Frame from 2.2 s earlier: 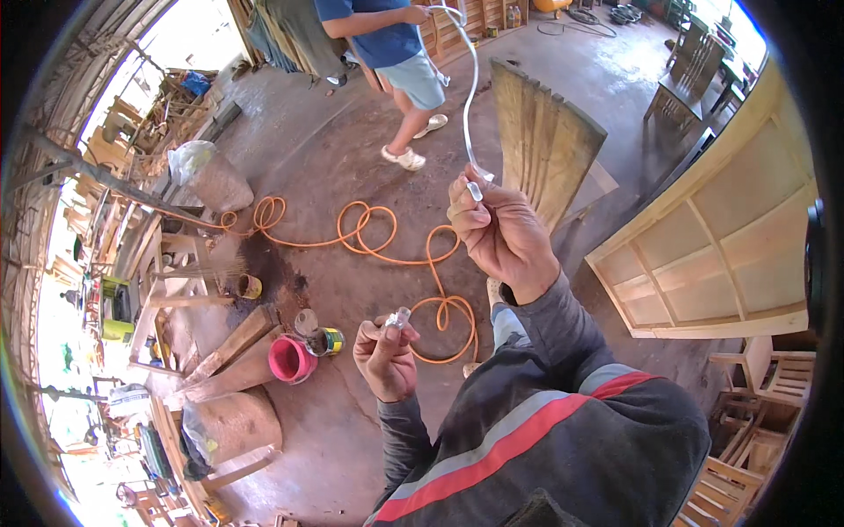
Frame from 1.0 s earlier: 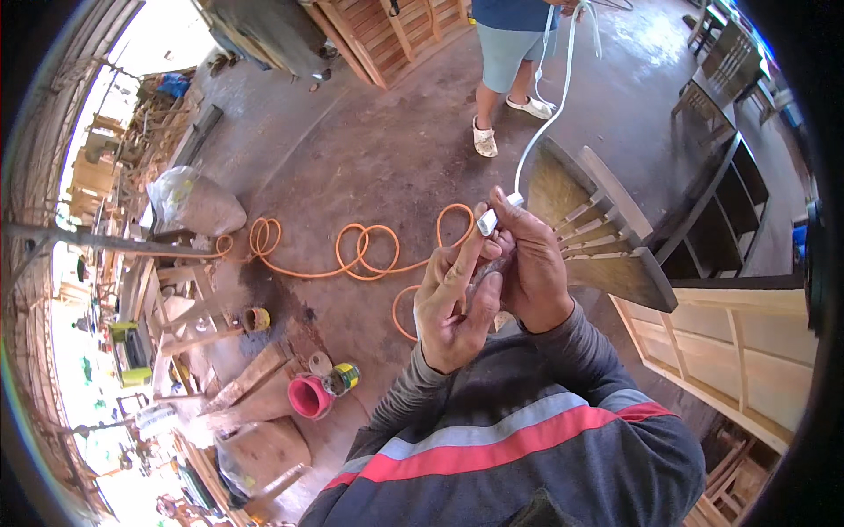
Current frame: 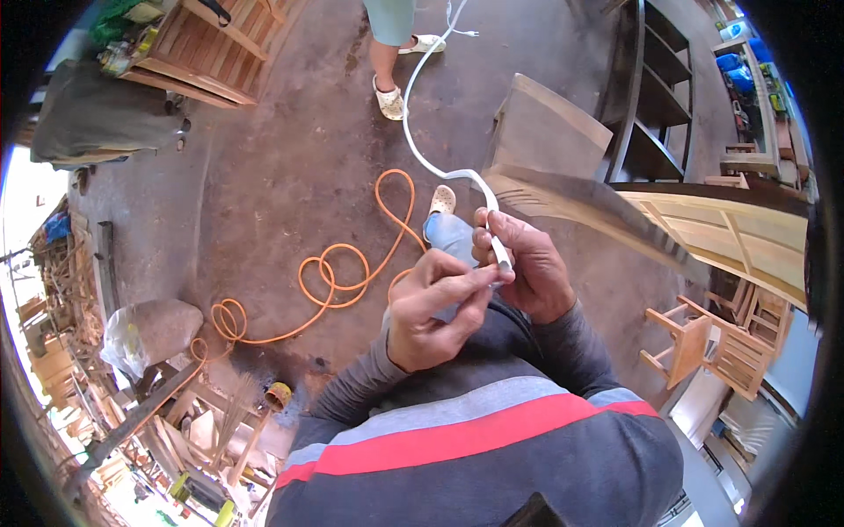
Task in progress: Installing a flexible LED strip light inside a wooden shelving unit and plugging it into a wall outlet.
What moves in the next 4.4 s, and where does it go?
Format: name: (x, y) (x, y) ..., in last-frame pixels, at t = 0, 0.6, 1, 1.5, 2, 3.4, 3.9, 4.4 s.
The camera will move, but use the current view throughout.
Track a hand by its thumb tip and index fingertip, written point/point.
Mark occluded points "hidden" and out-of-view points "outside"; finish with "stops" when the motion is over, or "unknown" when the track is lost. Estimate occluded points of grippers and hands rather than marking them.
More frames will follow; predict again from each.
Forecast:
white flexible LED strip: (422, 159) (486, 134) (456, 116) (428, 125) (456, 128) (477, 191) (490, 169) (490, 168)
left hand: (483, 289)/(497, 257) (488, 213)/(498, 187) (475, 207)/(483, 185) (452, 219)/(462, 200) (452, 226)/(462, 208) (446, 224)/(453, 205) stops
right hand: (500, 206)/(483, 215) (511, 191)/(495, 191) (498, 193)/(484, 191) (480, 207)/(468, 205) (477, 214)/(466, 210) (476, 204)/(464, 194) (486, 204)/(476, 203) (495, 205)/(482, 205)

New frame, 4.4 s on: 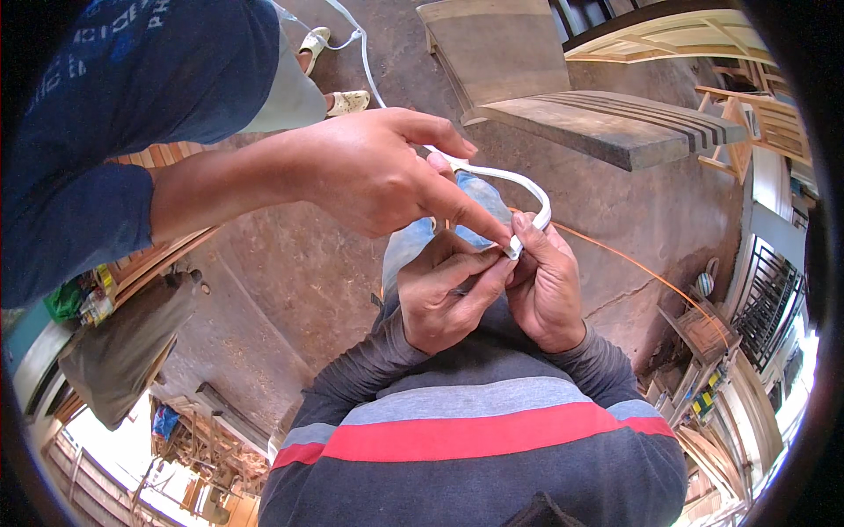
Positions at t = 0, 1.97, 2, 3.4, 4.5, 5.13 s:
white flexible LED strip: (501, 173) (434, 153) (434, 153) (415, 161) (403, 143) (417, 120)
left hand: (502, 267)/(503, 248) (496, 262)/(503, 250) (496, 261)/(502, 249) (477, 264)/(484, 257) (434, 232)/(436, 204) (440, 228)/(445, 212)
right hand: (532, 212)/(519, 216) (544, 208)/(533, 207) (544, 208)/(533, 207) (537, 218)/(529, 215) (522, 202)/(519, 197) (519, 194)/(519, 188)

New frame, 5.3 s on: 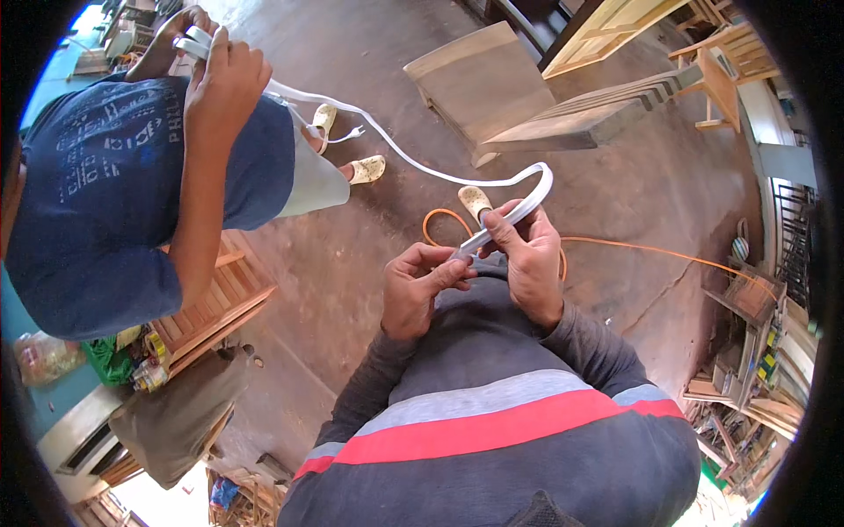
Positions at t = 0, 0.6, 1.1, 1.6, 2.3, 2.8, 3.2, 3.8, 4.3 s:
white flexible LED strip: (419, 166) (368, 187) (335, 174) (318, 171) (312, 154) (337, 128) (312, 156) (320, 177) (362, 80)
small clear plastic connector: (460, 256) (447, 263) (422, 264) (425, 264) (423, 261) (427, 257) (424, 252) (435, 234) (447, 225)
left hand: (456, 259)/(455, 250) (427, 274)/(432, 262) (411, 266)/(414, 257) (411, 268)/(415, 251) (410, 264)/(418, 264) (413, 261)/(417, 260) (411, 256)/(420, 245) (422, 237)/(427, 237) (437, 230)/(440, 232)
right hand: (495, 211)/(500, 205) (455, 235)/(454, 230) (433, 255)/(437, 251) (429, 255)/(437, 247) (429, 255)/(437, 248) (436, 247)/(445, 241) (432, 246)/(441, 242) (444, 227)/(447, 222) (451, 212)/(461, 205)

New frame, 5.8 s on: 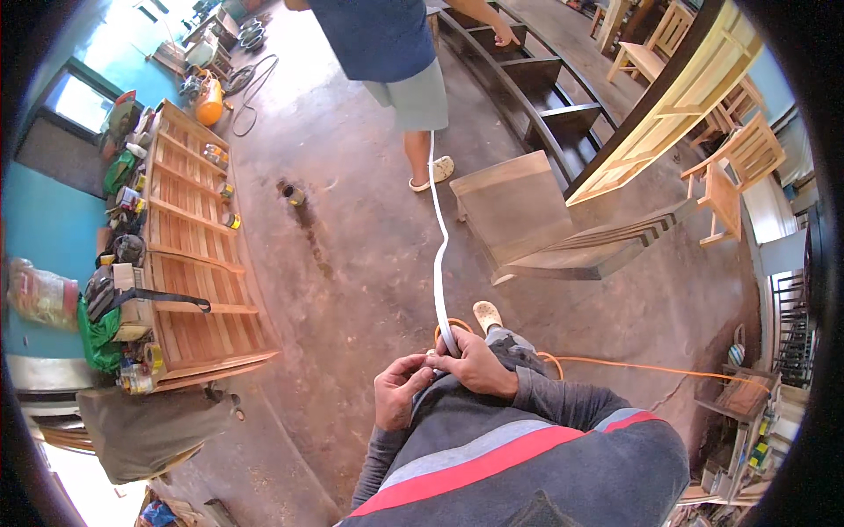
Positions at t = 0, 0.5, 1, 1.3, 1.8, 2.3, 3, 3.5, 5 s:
white flexible LED strip: (442, 231) (442, 195) (396, 137) (418, 122) (449, 89) (414, 90) (443, 80) (413, 82) (409, 78)
left hand: (427, 369)/(426, 356) (390, 354)/(391, 339) (360, 269)/(364, 255) (392, 217)/(401, 206) (421, 188)/(433, 184) (394, 138)/(404, 133) (462, 97)/(476, 102) (480, 75)/(488, 81) (471, 79)/(477, 83)
right hand: (431, 356)/(443, 352) (393, 341)/(406, 340) (361, 259)/(372, 258) (399, 207)/(408, 210) (431, 180)/(439, 187) (465, 134)/(450, 136) (477, 114)/(466, 121) (505, 90)/(488, 95) (484, 97)/(483, 103)

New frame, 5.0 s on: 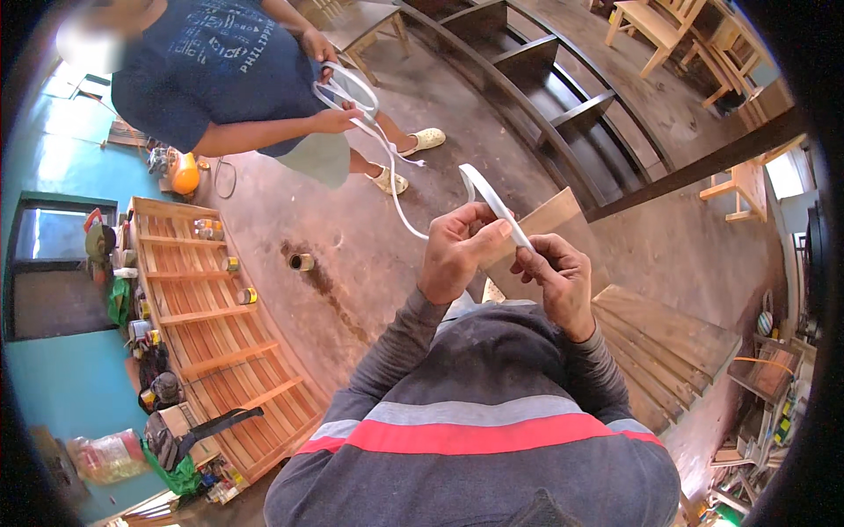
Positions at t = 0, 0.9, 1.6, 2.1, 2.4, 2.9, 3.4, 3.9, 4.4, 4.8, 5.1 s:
white flexible LED strip: (409, 227) (432, 204) (416, 235) (379, 198) (381, 206) (384, 209) (406, 217) (418, 215) (410, 226) stops
left hand: (501, 223)/(508, 214) (465, 228)/(468, 208) (453, 243)/(453, 247) (412, 234)/(411, 222) (420, 236)/(418, 221) (417, 229)/(414, 217) (450, 243)/(455, 238) (458, 249)/(467, 246) (454, 249)/(464, 246) (452, 252)/(460, 247) (450, 253)/(457, 248)
right hand: (522, 249)/(519, 245) (515, 265)/(519, 258) (498, 276)/(505, 272) (496, 267)/(500, 267) (519, 251)/(522, 244) (521, 257)/(524, 241) (508, 263)/(512, 247) (501, 270)/(512, 259) (500, 268)/(519, 263) (500, 269)/(513, 264) (504, 264)/(510, 259)

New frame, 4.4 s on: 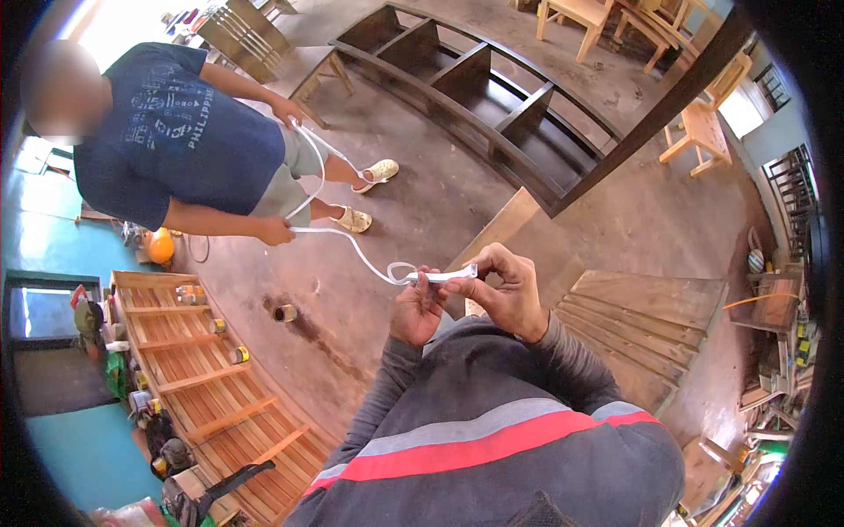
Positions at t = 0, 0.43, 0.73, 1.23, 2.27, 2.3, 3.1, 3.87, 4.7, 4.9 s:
white flexible LED strip: (365, 260) (358, 267) (360, 263) (352, 263) (352, 235) (352, 234) (346, 160) (378, 121) (428, 129) (432, 147)
left hand: (416, 273)/(424, 268) (414, 276)/(420, 270) (412, 278)/(418, 271) (408, 277)/(416, 271) (387, 272)/(394, 266) (383, 273)/(389, 267) (338, 187)/(344, 184) (413, 117)/(417, 118) (495, 106)/(495, 105) (508, 122)/(508, 126)
right hand: (452, 282)/(471, 273) (453, 283)/(465, 275) (456, 277)/(461, 271) (457, 275)/(460, 269) (457, 267)/(457, 260) (456, 264)/(457, 257) (415, 193)/(417, 194) (473, 80)/(484, 65) (530, 90)/(526, 93) (541, 97)/(539, 100)

